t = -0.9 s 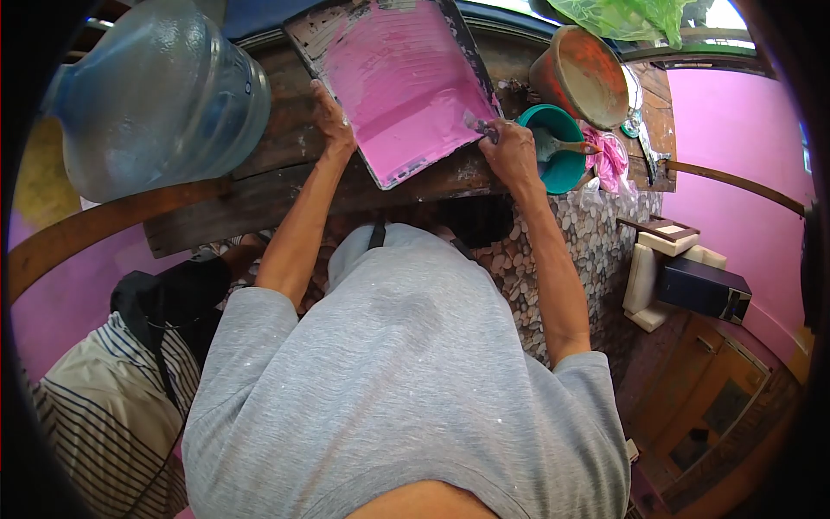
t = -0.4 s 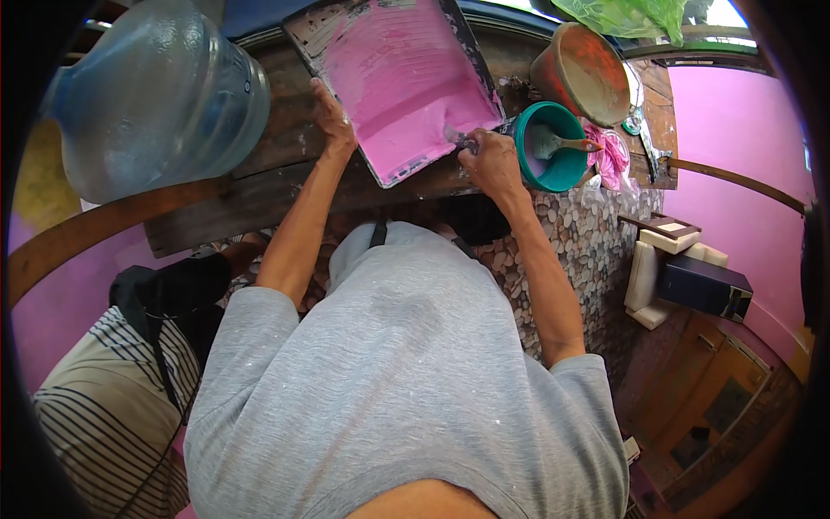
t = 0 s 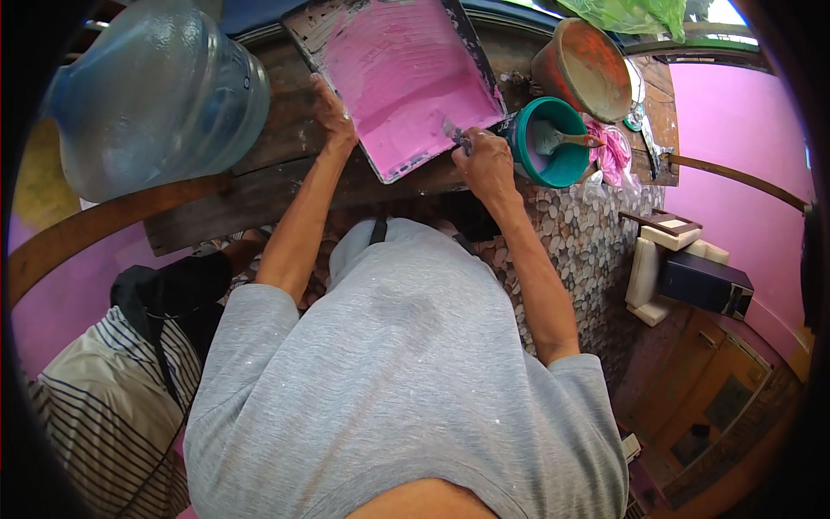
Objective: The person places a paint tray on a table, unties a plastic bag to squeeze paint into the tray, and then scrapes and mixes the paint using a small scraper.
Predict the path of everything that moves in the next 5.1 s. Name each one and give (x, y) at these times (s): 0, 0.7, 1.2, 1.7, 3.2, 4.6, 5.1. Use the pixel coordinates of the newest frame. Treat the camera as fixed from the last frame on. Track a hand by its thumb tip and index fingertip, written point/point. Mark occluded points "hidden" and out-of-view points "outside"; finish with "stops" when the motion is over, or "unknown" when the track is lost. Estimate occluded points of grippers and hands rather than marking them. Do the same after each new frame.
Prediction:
small paint scraper: (458, 136) (437, 150) (436, 150) (424, 152) (412, 157) (441, 145) (412, 149)
left hand: (313, 77)/(335, 67) (314, 76)/(340, 73) (342, 98)/(317, 75) (322, 81)/(323, 85) (323, 88)/(309, 84) (312, 81)/(328, 74) (322, 63)/(338, 60)
right hand: (460, 148)/(466, 140) (434, 167)/(439, 160) (433, 167)/(441, 163) (428, 170)/(434, 163) (422, 180)/(425, 168) (452, 166)/(452, 152) (432, 169)/(429, 156)

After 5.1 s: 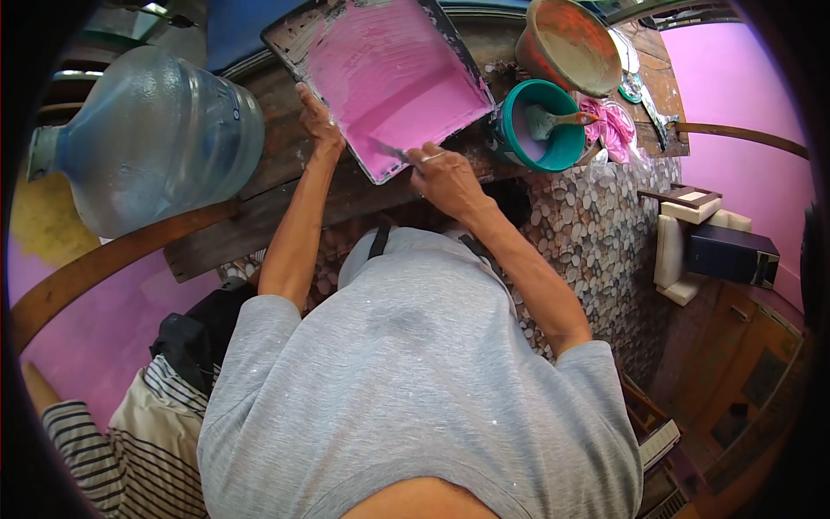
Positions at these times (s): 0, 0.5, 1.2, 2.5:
small paint scraper: (396, 153) (411, 148) (425, 144) (450, 128)
right hand: (418, 170)/(414, 157) (437, 166)/(434, 149) (443, 166)/(442, 155) (462, 149)/(465, 136)

